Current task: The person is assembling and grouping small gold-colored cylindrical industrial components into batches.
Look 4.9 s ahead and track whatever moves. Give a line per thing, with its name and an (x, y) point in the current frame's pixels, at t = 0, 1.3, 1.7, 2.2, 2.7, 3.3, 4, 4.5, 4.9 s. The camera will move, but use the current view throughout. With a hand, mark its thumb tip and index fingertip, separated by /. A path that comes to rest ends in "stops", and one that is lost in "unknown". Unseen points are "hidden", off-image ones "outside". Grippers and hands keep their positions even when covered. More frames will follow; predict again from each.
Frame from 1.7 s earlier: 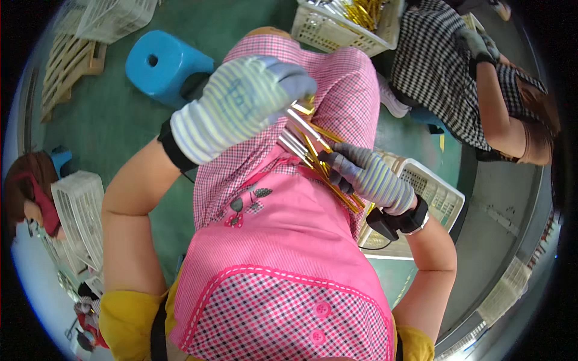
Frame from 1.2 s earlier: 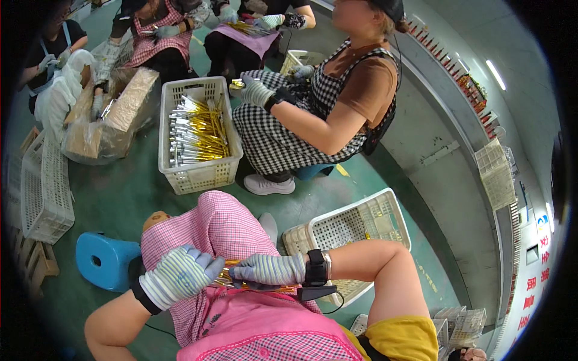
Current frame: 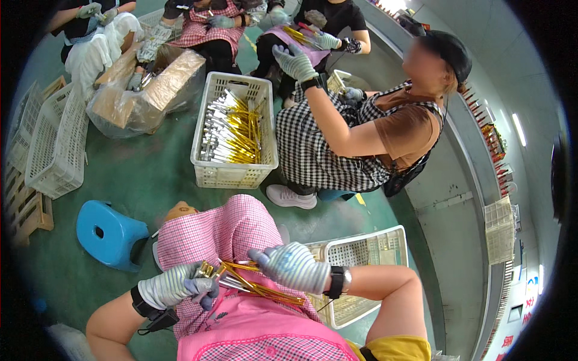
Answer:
bunch of short silver metal tubes: (207, 271) hidden hidden hidden hidden hidden hidden (249, 326) (238, 305)
gold rod with silver tip: hidden hidden hidden (278, 293) (279, 293) (300, 284) (273, 275) (296, 292) (255, 262)
left hand: (211, 284)/(216, 285) (215, 282)/(215, 265) (231, 305)/(233, 292) (238, 284)/(244, 273) (241, 285)/(243, 277) (249, 289)/(249, 274) (256, 286)/(250, 273) (252, 330)/(241, 330) (224, 307)/(227, 295)
right hand: (263, 269)/(256, 255) (261, 274)/(253, 258) (275, 278)/(270, 269) (290, 296)/(289, 284) (290, 298)/(294, 290) (325, 286)/(322, 290) (285, 280)/(287, 269) (299, 297)/(293, 286) (277, 269)/(274, 257)

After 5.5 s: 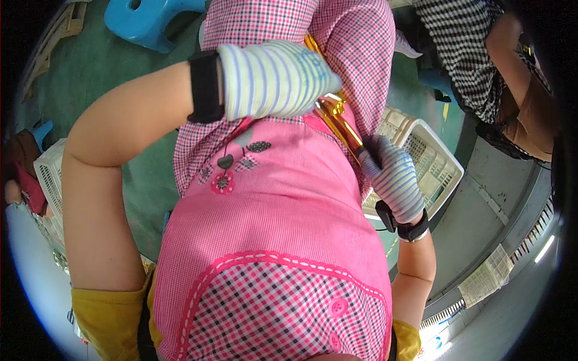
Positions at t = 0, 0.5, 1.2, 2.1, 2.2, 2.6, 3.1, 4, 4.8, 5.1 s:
bunch of short silver metal tubes: (334, 99) (346, 117) (311, 95) (295, 108) (292, 94) (291, 100) (289, 104) (296, 112) (301, 67) (303, 73)
gold rod with silver tip: (348, 131) (370, 151) (347, 123) (336, 131) (332, 109) (333, 128) (335, 134) (339, 120) (342, 98) (345, 87)
left hand: (311, 92)/(326, 87) (336, 116)/(353, 105) (334, 121)/(306, 131) (302, 131)/(291, 114) (303, 124)/(295, 105) (310, 125)/(281, 143) (295, 141)/(279, 134) (295, 129)/(294, 105) (321, 104)/(295, 99) (317, 88)/(314, 78)
right hand: (359, 153)/(364, 146) (396, 178)/(387, 179) (364, 126)/(368, 96) (362, 128)/(349, 97) (354, 122)/(347, 97) (358, 129)/(350, 98) (357, 140)/(358, 109) (352, 135)/(363, 118) (353, 115)/(362, 95) (361, 107)/(363, 84)

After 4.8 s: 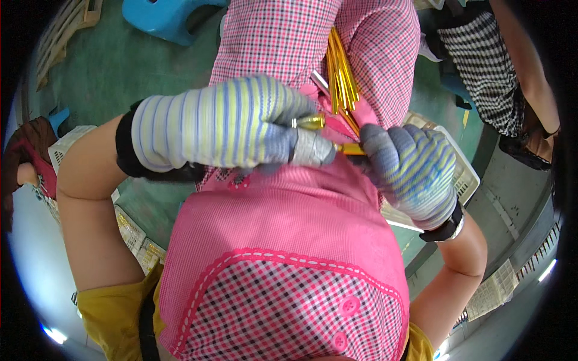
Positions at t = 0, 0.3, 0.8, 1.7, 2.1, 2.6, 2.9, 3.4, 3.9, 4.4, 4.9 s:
bunch of short silver metal tubes: (307, 122) (311, 125) (331, 120) (332, 131) (333, 125) (328, 122) (316, 120) (323, 136) (320, 147) (317, 140) (313, 132)
gold rod with silver tip: (350, 149) (354, 133) (361, 135) (349, 129) (352, 122) (353, 125) (348, 128) (350, 138) (347, 141) stops
left hand: (326, 165)/(302, 154) (324, 142)/(322, 128) (340, 138)/(329, 128) (316, 129)/(326, 107) (320, 123)/(321, 102) (324, 141)/(332, 111) (324, 138)/(323, 122) (320, 153)/(322, 127) (310, 150)/(317, 127) (318, 141)/(320, 121) (322, 152)/(311, 137)
right hand: (362, 159)/(371, 141) (371, 149)/(375, 125) (367, 151)/(373, 127) (359, 146)/(368, 136) (360, 142)/(366, 124) (362, 139)/(369, 124) (364, 138)/(369, 125) (362, 149)/(366, 134) (362, 158)/(361, 136) (354, 159)/(350, 151) (356, 159)/(354, 139)

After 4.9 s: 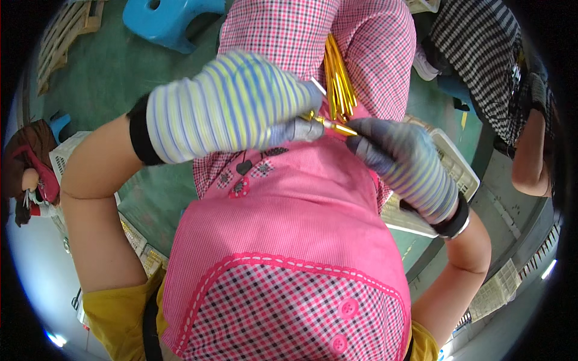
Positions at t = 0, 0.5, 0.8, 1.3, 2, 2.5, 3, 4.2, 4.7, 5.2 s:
bunch of short silver metal tubes: (307, 116) (279, 97) (296, 116) (309, 83) (320, 103) (384, 161) hidden (245, 36) hidden hidden
gold rod with silver tip: (341, 128) (372, 98) (346, 51) hidden hidden hidden hidden hidden hidden hidden
gold rod with silver tip: hidden (361, 140) (361, 140) (348, 130) (366, 130) (439, 125) (390, 123) (347, 25) (383, 55) (369, 60)
left hand: (317, 138)/(305, 123) (304, 119)/(286, 126) (301, 138)/(298, 115) (322, 115)/(318, 91) (327, 121)/(324, 97) (360, 138)/(387, 128) (326, 97)/(345, 87) (264, 38)/(280, 36) unknown
right hand: (357, 148)/(354, 127) (374, 106)/(378, 79) (355, 70)/(355, 43) (364, 157)/(373, 146) (378, 151)/(382, 139) (454, 177)/(433, 175) (406, 158)/(374, 159) (359, 48)/(356, 23) (375, 78)/(377, 60) (368, 86)/(369, 64)

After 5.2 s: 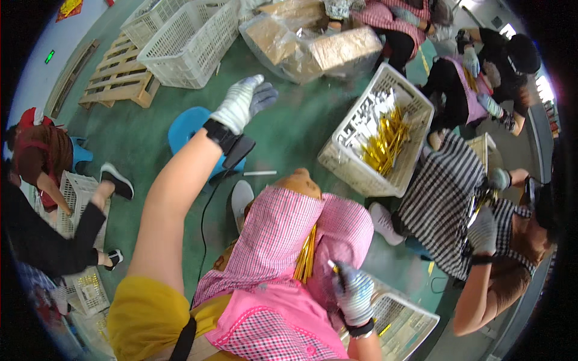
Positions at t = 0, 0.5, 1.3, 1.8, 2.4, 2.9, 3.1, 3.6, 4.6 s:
bundle of thin gold rods: (306, 255) (306, 255) (304, 230) (302, 240) (301, 253) (388, 289) (375, 303) (321, 301) hidden
gold rod with silver tip: (334, 267) (310, 248) hidden hidden hidden hidden hidden hidden hidden
left hand: (259, 72)/(261, 74) (298, 222)/(309, 199) (299, 198)/(298, 185) (300, 198)/(300, 180) (324, 257)/(349, 232) (358, 277)/(371, 245) (352, 258)/(365, 241) (345, 242)/(358, 226) (275, 287)/(287, 271)
right hand: (333, 276)/(337, 263) (305, 262)/(323, 239) (289, 245)/(306, 224) (286, 243)/(289, 235) (285, 258)/(287, 240) (381, 294)/(379, 280) (368, 298)/(368, 294) (314, 300)/(317, 302) (378, 287)/(381, 286)

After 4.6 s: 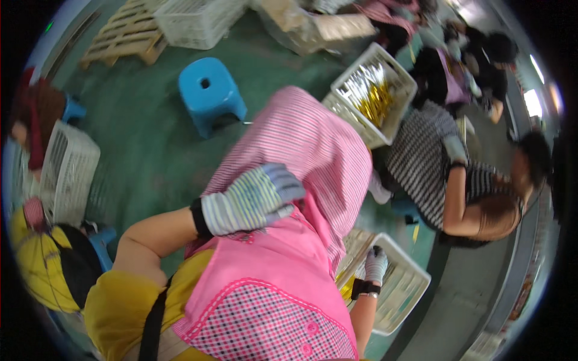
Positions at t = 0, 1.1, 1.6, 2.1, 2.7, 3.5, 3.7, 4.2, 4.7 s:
bunch of gold rods with silver sleeves: hidden hidden hidden hidden hidden hidden hidden (356, 139) (390, 86)
left hand: (288, 212)/(301, 192) (274, 172)/(271, 136) (294, 173)/(288, 134) (275, 182)/(271, 144) (273, 180)/(270, 139) (268, 181)/(263, 141) (266, 187)/(258, 145) (275, 185)/(266, 152) (273, 179)/(269, 138)
right hand: (372, 248)/(374, 248) (385, 137)/(388, 128) (223, 69)/(211, 67) (352, 108)/(352, 106) (384, 94)/(383, 95) (363, 115)/(371, 105) (353, 132)/(357, 119) (353, 144)/(356, 138) (381, 98)/(385, 94)

